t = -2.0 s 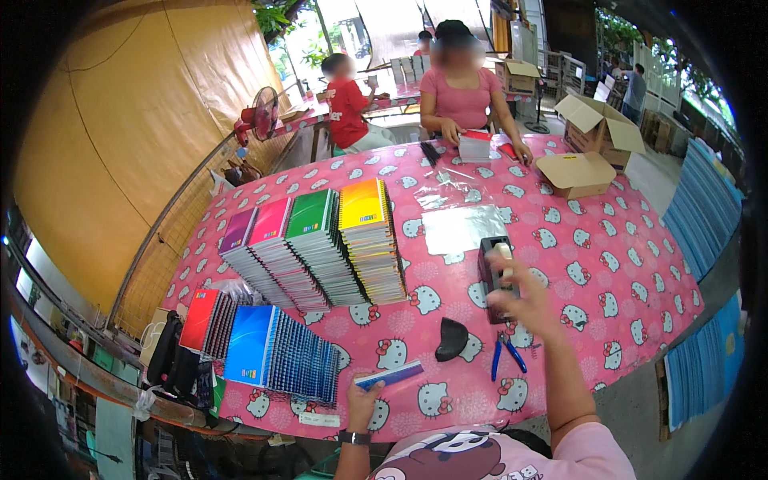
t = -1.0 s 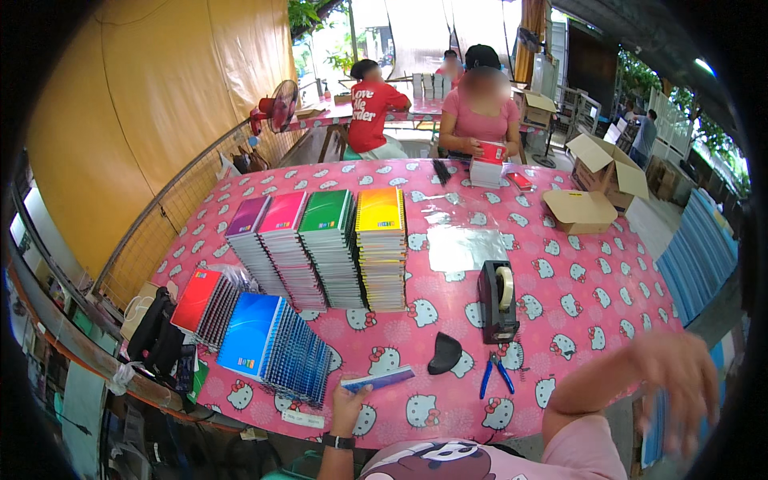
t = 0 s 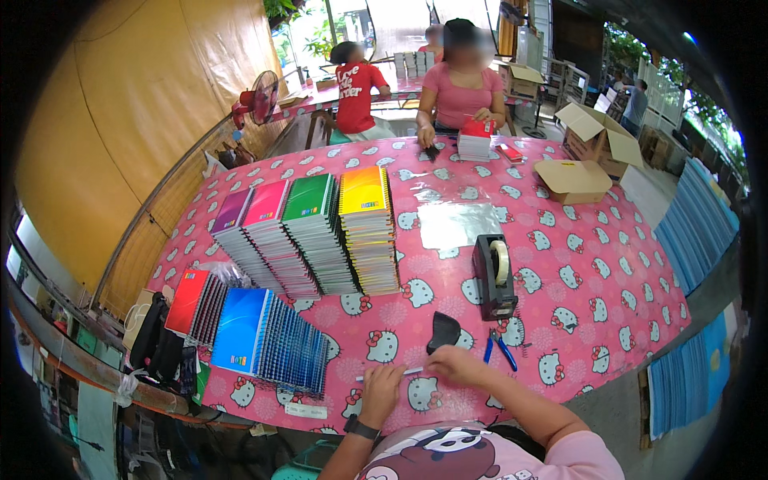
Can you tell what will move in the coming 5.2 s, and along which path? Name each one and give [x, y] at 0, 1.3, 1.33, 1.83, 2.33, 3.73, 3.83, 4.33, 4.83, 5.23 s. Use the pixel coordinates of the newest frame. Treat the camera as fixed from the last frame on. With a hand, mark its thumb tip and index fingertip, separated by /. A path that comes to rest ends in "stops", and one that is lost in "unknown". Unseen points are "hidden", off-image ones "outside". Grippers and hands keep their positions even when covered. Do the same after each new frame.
black curved wedge-shaped piece: [444, 331] [444, 331] [444, 331] [444, 331] [444, 331] [441, 333] [442, 334] [440, 347] [433, 376] [441, 345]
thin wire spiral coil: hidden hidden hidden hidden [429, 358] [455, 373] stops
left hand: [400, 379]/[406, 365] [415, 378]/[411, 370] [417, 378]/[413, 370] [416, 380]/[414, 372] [418, 379]/[417, 372] [430, 383]/[426, 373] [433, 382]/[427, 374] [428, 387]/[423, 373] [411, 387]/[404, 380] [417, 386]/[407, 368]
right hand: [432, 370]/[427, 362] [538, 319]/[542, 307] [538, 318]/[542, 307] [433, 381]/[428, 370] [436, 371]/[434, 362] [439, 352]/[439, 327] [439, 347]/[442, 314] [439, 365]/[431, 336] [444, 382]/[425, 377] [433, 362]/[433, 338]

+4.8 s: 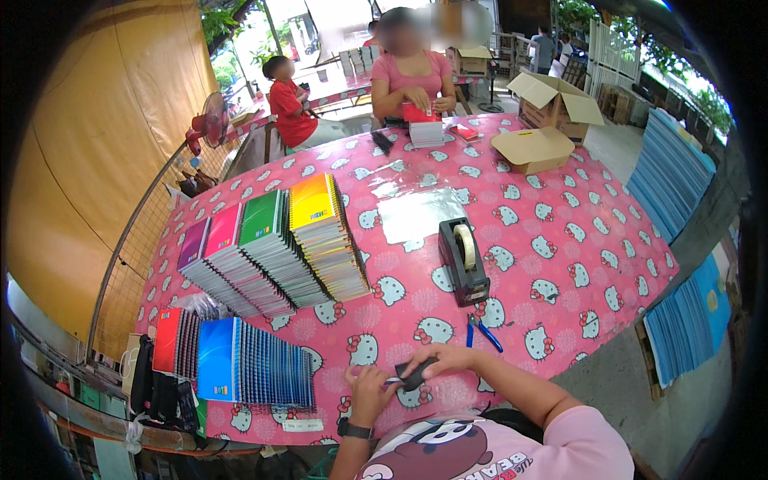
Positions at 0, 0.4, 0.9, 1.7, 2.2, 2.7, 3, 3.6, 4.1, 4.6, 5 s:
black curved wedge-shaped piece: [415, 372] [420, 338] stops
left hand: [398, 385]/[390, 379] [404, 382]/[390, 367] [399, 383]/[385, 380] [394, 384]/[383, 377] [395, 381]/[385, 375] [397, 378]/[389, 372] [399, 378]/[390, 373] [396, 385]/[390, 378] [397, 380]/[388, 363] [378, 378]/[372, 367] [381, 371]/[376, 364]
right hand: [428, 376]/[409, 373] [416, 357]/[412, 333] [407, 394]/[402, 373] [403, 381]/[394, 369] [397, 383]/[386, 369] [401, 378]/[399, 369] [404, 378]/[397, 370] [404, 391]/[399, 357] [399, 386]/[392, 348] [392, 379]/[378, 367] [393, 383]/[393, 362]

